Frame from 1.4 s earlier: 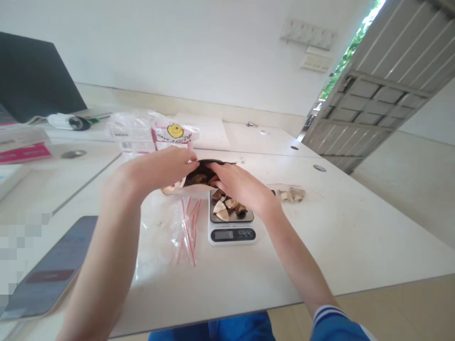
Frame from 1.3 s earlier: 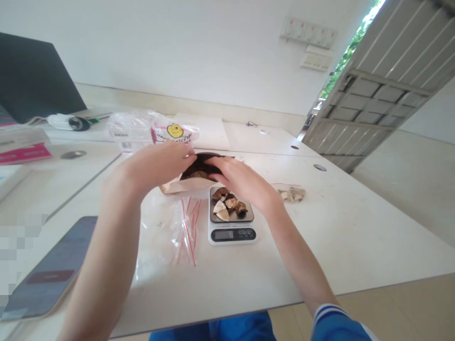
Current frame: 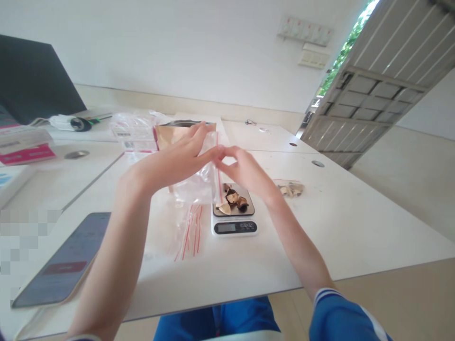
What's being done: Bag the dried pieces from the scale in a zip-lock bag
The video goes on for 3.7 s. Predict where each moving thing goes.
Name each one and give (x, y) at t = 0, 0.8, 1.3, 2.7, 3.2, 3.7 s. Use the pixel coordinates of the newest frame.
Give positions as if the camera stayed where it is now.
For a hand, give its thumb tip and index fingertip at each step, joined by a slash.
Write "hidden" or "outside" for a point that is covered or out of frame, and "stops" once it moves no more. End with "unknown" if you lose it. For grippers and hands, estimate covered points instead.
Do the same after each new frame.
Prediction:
clear zip-lock bag with red seal: (198, 180) (234, 128) (201, 177) hidden (200, 205) hidden
handful of brown dried pieces: (235, 199) (235, 199) (235, 199) (237, 170) (203, 184) hidden
right hand: (211, 160)/(215, 169) (236, 137)/(228, 135) (243, 172)/(241, 171) (240, 178)/(228, 166) (210, 188)/(189, 181) (215, 179)/(204, 181)

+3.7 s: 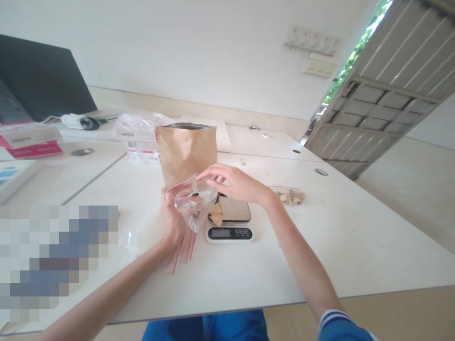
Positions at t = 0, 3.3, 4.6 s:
clear zip-lock bag with red seal: hidden (179, 201) (207, 231)
handful of brown dried pieces: hidden (179, 204) (208, 235)
right hand: (210, 182)/(199, 184) (172, 217)/(179, 209) (236, 224)/(236, 228)

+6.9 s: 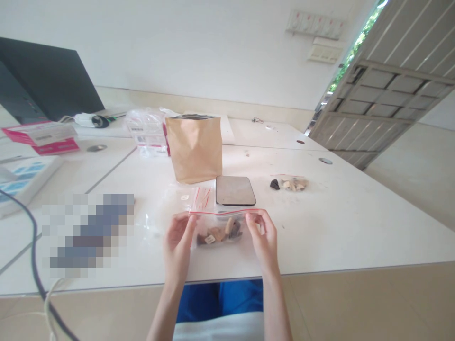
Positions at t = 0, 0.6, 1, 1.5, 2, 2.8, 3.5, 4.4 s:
left hand: (195, 215)/(195, 217) (196, 216)/(198, 219) (195, 216)/(197, 217) (196, 215)/(197, 222) (199, 218)/(200, 222) (203, 222)/(206, 223) (208, 225)/(211, 222) (215, 225)/(217, 223)
right hand: (247, 213)/(245, 215) (252, 214)/(251, 217) (246, 215)/(240, 216) (247, 214)/(244, 216) (243, 216)/(235, 214) (240, 218)/(234, 214) (239, 219)/(236, 222) (230, 223)/(227, 225)

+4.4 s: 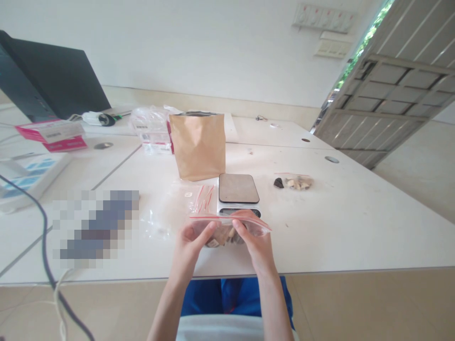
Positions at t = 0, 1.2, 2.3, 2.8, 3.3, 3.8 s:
clear zip-lock bag with red seal: (226, 231) (224, 233) (227, 233) (309, 199) (316, 195) (313, 195)
handful of brown dried pieces: (226, 236) (223, 236) (226, 238) (311, 206) (323, 198) (316, 197)
single dark dried piece: (279, 183) (279, 183) (279, 183) (279, 183) (279, 183) (267, 177)
left hand: (218, 221)/(220, 220) (221, 219)/(224, 223) (201, 208)/(211, 212) (196, 161)/(218, 174) (194, 106)/(193, 91) (190, 114)/(189, 114)
right hand: (233, 220)/(230, 222) (230, 217)/(227, 223) (265, 213)/(225, 223) (329, 170)/(310, 187) (290, 188)/(294, 179) (270, 179)/(262, 179)

